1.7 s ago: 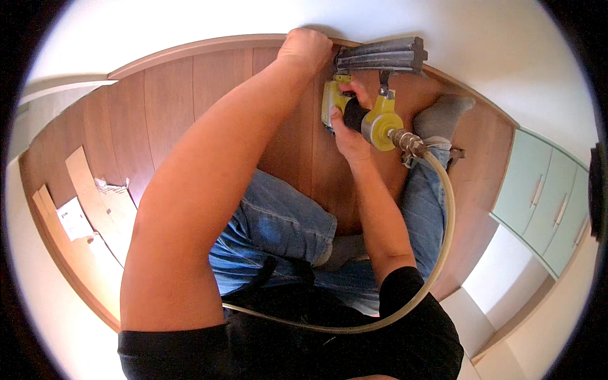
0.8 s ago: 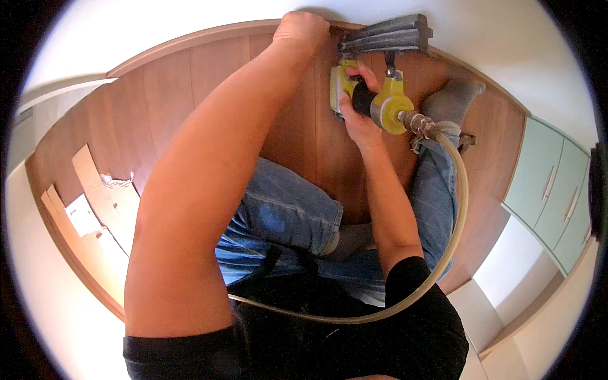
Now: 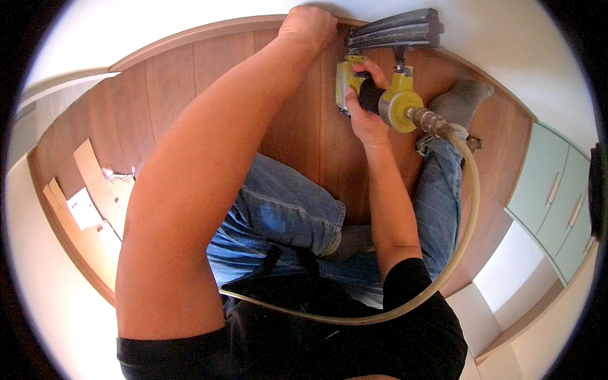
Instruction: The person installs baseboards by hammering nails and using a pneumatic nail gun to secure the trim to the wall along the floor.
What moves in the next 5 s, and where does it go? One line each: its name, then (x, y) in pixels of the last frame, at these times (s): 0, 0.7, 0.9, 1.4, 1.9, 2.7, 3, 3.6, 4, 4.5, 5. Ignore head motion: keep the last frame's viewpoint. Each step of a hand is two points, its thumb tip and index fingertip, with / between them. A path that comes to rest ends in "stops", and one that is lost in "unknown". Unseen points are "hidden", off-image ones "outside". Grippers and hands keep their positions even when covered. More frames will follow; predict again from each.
yellow pneumatic nail gun: (380, 78) (422, 123) (395, 130) (368, 114) (370, 139) (385, 128) (385, 128) (385, 128) (385, 128) (385, 128) (387, 110)
claw hammer with wooden handle: (474, 144) (474, 144) (474, 144) (474, 144) (474, 144) (458, 140) (498, 223) (496, 172) (481, 165) (517, 251) (521, 236)
translucent air hose: (464, 244) (364, 207) (273, 134) (190, 288) (137, 105) (160, 210) (187, 156) stops
left hand: (320, 31)/(312, 31) (328, 17)/(323, 15) (306, 44)/(302, 36) (222, 286)/(209, 271) (129, 142)/(131, 136) (193, 209)/(188, 189) (195, 192)/(193, 178) (203, 191)/(190, 183) (199, 194)/(189, 186) (272, 164)/(258, 151) (335, 130)/(338, 113)
right hand: (347, 91)/(357, 69) (380, 134)/(403, 112) (391, 154)/(406, 129) (380, 144)/(384, 114) (385, 154)/(394, 130) (448, 180)/(452, 177) (473, 247)/(470, 242) (481, 200)/(475, 172) (481, 205)/(472, 171) (509, 262)/(517, 255) (521, 237)/(522, 233)

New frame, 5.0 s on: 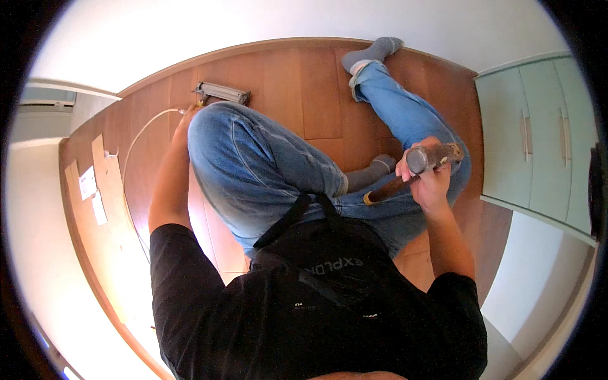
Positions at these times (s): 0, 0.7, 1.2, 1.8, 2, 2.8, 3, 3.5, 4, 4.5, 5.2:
yellow pneumatic nail gun: (217, 96) (209, 90) (164, 94) (242, 98) (262, 94) (279, 88) (286, 85) (282, 135) (281, 143) (290, 147) (290, 147)
claw hammer with wooden handle: (425, 161) (352, 10) (346, 14) (432, 74) (439, 102) (418, 98) (421, 105) (421, 105) (421, 105) (431, 106) outside
translucent air hose: (130, 150) (126, 152) (127, 165) (130, 190) (135, 190) (151, 178) (142, 167) (214, 186) (222, 196) (227, 178) (227, 178)
left hand: (209, 124)/(214, 115) (204, 115)/(205, 98) (160, 126)/(155, 109) (235, 137)/(235, 113) (259, 132)/(258, 106) (274, 122)/(271, 96) (282, 114)/(281, 92) (254, 53)/(250, 54) (272, 52)/(268, 52) stops
right hand: (414, 156)/(419, 152) (339, 8)/(341, 9) (333, 15)/(338, 10) (427, 74)/(434, 68) (436, 104)/(444, 101) (418, 97)/(432, 88) (319, 125)/(327, 82) (314, 154)/(300, 121) (314, 156)/(297, 124) (432, 110)/(431, 104) (298, 5)/(304, 0)

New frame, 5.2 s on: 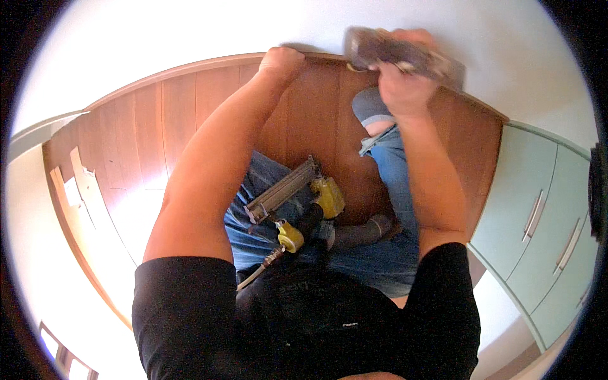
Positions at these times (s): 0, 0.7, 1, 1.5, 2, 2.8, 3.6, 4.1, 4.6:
yellow pneumatic nail gun: (301, 206) (301, 206) (301, 206) (301, 206) (299, 210) (350, 110) (346, 104) stops
claw hammer with wooden handle: (399, 55) (408, 96) (443, 139) (448, 143) (445, 152) stops
translucent air hose: (250, 278) (250, 278) (250, 278) (250, 278) (253, 274) (346, 252) (365, 246) (364, 241) (376, 236)
left hand: (294, 65)/(290, 67) (290, 68)/(287, 67) (292, 68)/(290, 69) (296, 66)/(292, 66) (305, 69)/(302, 69) (304, 69)/(301, 69) (311, 70)/(306, 69) (306, 68)/(303, 69) (306, 69)/(303, 70)
right hand: (365, 47)/(379, 42) (368, 74)/(395, 78) (441, 146)/(455, 137) (447, 150)/(457, 144) (323, 225)/(311, 196) (325, 124)/(335, 99) (327, 117)/(330, 99) (330, 116)/(336, 95) (330, 117)/(335, 96)

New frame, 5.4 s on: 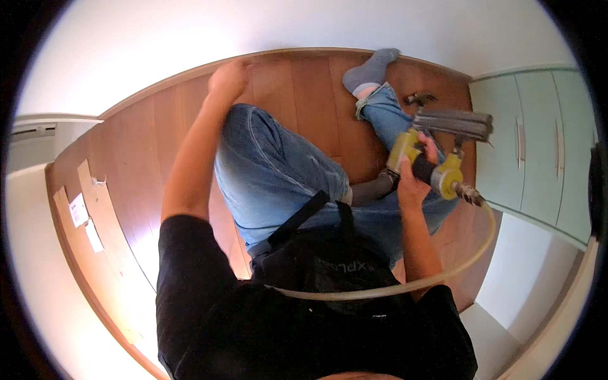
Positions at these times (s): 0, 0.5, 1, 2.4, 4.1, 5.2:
yellow pneumatic nail gun: (432, 155) (453, 122) (376, 106) (400, 112) stops
claw hammer with wooden handle: (420, 100) (420, 100) (420, 100) (415, 110) (460, 108) (454, 105)
translucent air hose: (442, 276) (298, 189) (279, 140) (273, 152) stops
left hand: (250, 65)/(246, 64) (169, 164)/(167, 162) (177, 192)/(174, 192) (392, 61)/(389, 54) (428, 79)/(423, 77) (428, 83)/(421, 80)
right hand: (405, 158)/(424, 138) (435, 144)/(444, 120) (394, 126)/(384, 104) (413, 122)/(417, 117) (457, 99)/(453, 100) (453, 100)/(451, 100)

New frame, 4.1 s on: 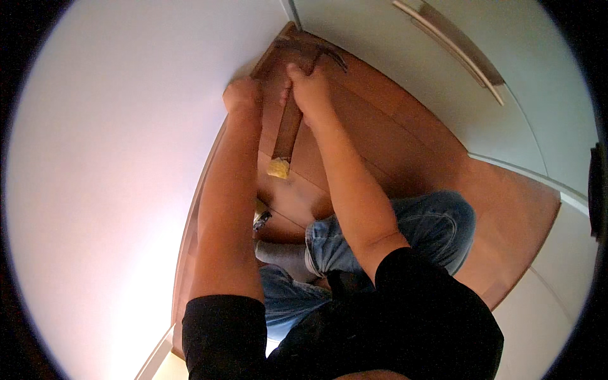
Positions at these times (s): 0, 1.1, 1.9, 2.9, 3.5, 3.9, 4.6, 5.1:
yellow pneumatic nail gun: (260, 216) (260, 216) (260, 216) (260, 216) (260, 216) (260, 216) (215, 222) (289, 198)
claw hammer with wooden handle: (311, 65) (308, 62) (296, 24) (258, 49) (362, 128) (398, 122) (392, 132) (392, 132)
left hand: (252, 84)/(250, 86) (256, 90)/(252, 93) (256, 87)/(258, 88) (266, 73)/(265, 70) (276, 69)/(274, 69) (300, 54)/(297, 63) (271, 70)/(269, 69) (268, 71)/(266, 71)
right hand: (290, 64)/(290, 71) (300, 56)/(296, 63) outside/(278, 4) (246, 2)/outside (361, 129)/(367, 102) (401, 132)/(407, 111) (270, 221)/(263, 212) (352, 199)/(332, 180)

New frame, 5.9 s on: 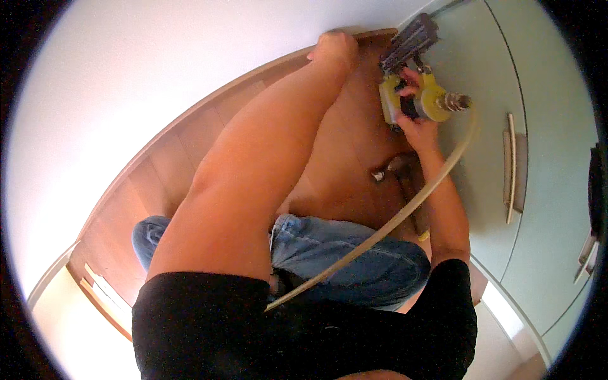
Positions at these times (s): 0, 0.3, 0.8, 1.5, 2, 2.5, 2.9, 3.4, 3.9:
yellow pneumatic nail gun: (411, 85) (405, 77) (400, 74) (409, 81) (404, 74) (397, 95) (386, 105) (168, 185) (162, 174)
translucent air hose: (399, 218) (408, 206) (418, 200) (421, 211) (420, 200) (408, 240) (320, 301) (247, 375) (249, 360)
left hand: (339, 57)/(336, 53) (342, 54)/(339, 52) (341, 54)/(335, 53) (337, 51)/(330, 51) (337, 54)/(333, 51) (365, 56)/(351, 46) (225, 132)/(226, 125) (198, 95)/(221, 93) (196, 105)/(219, 105)
right hand: (393, 112)/(404, 90) (392, 101)/(397, 85) (387, 98)/(391, 82) (392, 100)/(396, 84) (387, 97)/(393, 79) (380, 109)/(389, 89) (372, 102)/(382, 78) (228, 164)/(224, 136) (231, 159)/(224, 135)

